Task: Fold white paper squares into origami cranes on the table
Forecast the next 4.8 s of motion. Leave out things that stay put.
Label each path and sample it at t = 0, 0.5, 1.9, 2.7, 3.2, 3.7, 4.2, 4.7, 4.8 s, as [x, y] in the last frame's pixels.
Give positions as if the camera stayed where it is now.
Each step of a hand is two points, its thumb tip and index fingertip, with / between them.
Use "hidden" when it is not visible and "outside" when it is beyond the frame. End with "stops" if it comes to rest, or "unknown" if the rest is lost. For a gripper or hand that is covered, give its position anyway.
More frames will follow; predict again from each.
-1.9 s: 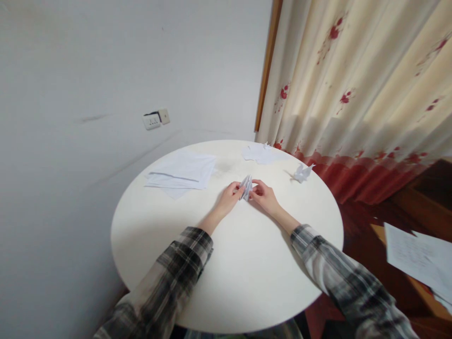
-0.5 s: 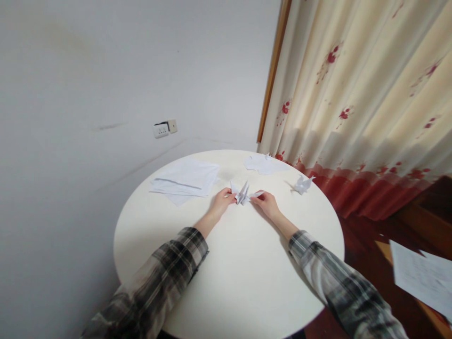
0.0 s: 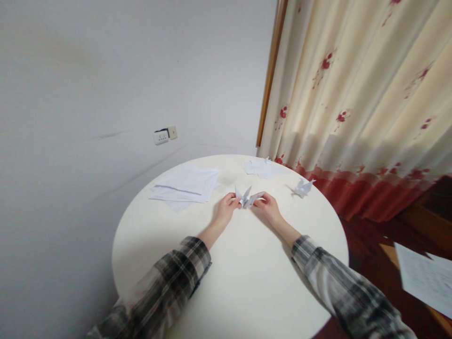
white origami crane: [245, 200] [246, 200] [247, 199] [243, 200] [242, 200] [245, 202] [246, 202] [252, 208] [252, 208]
left hand: [243, 199]/[240, 199] [246, 201]/[243, 199] [245, 199]/[242, 196] [245, 203]/[243, 197] [242, 201]/[237, 195] [246, 201]/[242, 197] [243, 198]/[241, 199] [250, 206]/[250, 207] [247, 202]/[248, 198]

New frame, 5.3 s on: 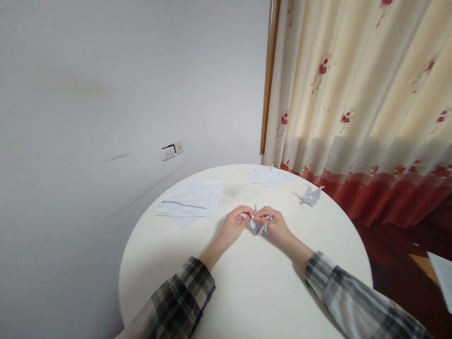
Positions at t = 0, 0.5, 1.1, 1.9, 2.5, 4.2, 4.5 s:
white origami crane: [258, 224] [258, 223] [259, 222] [257, 219] [251, 217] [257, 209] [254, 210]
left hand: [251, 219]/[255, 216] [250, 219]/[256, 220] [252, 217]/[252, 218] [248, 214]/[248, 214] [248, 215]/[246, 216] [244, 216]/[243, 212] [249, 218]/[247, 213]
right hand: [254, 219]/[255, 220] [255, 218]/[256, 220] [255, 218]/[256, 221] [257, 215]/[257, 217] [259, 214]/[260, 217] [274, 206]/[274, 200] [271, 202]/[270, 198]

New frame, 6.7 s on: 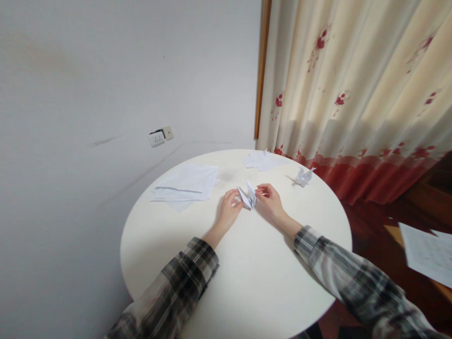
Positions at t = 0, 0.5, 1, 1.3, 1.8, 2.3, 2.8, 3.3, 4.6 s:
left hand: [243, 201]/[244, 196] [242, 201]/[248, 197] [245, 199]/[245, 198] [235, 196]/[236, 188] [243, 198]/[241, 191] [245, 200]/[243, 193] [247, 198]/[243, 196] [246, 198]/[243, 197] [240, 195]/[238, 192]
right hand: [257, 192]/[258, 188] [257, 193]/[256, 187] [256, 194]/[255, 188] [259, 190]/[259, 188] [256, 194]/[254, 191] [257, 195]/[256, 198] stops

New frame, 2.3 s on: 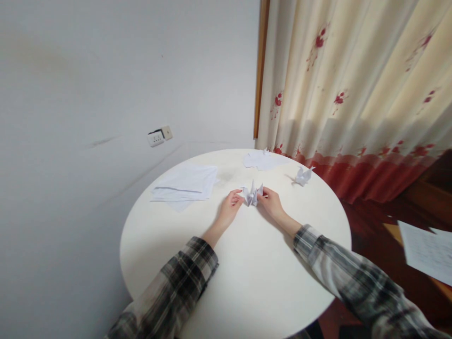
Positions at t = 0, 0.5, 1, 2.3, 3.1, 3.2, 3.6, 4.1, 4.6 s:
white origami crane: [251, 196] [248, 196] [245, 196] stops
left hand: [244, 199]/[242, 193] [246, 198]/[243, 196] [245, 198]/[242, 196] [240, 195]/[237, 192] [243, 196]/[238, 195] [242, 196]/[238, 194] [239, 195]/[237, 193] stops

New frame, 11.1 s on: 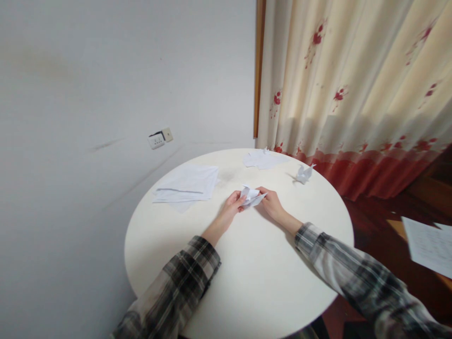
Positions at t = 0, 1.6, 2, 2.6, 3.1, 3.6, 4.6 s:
white origami crane: [251, 197] [243, 193] [241, 193] [243, 196] stops
right hand: [257, 196]/[252, 197] [255, 194]/[253, 194] [257, 189]/[254, 192] [251, 197]/[251, 190] [251, 197]/[253, 195] [251, 197]/[252, 196] [250, 199]/[251, 187]

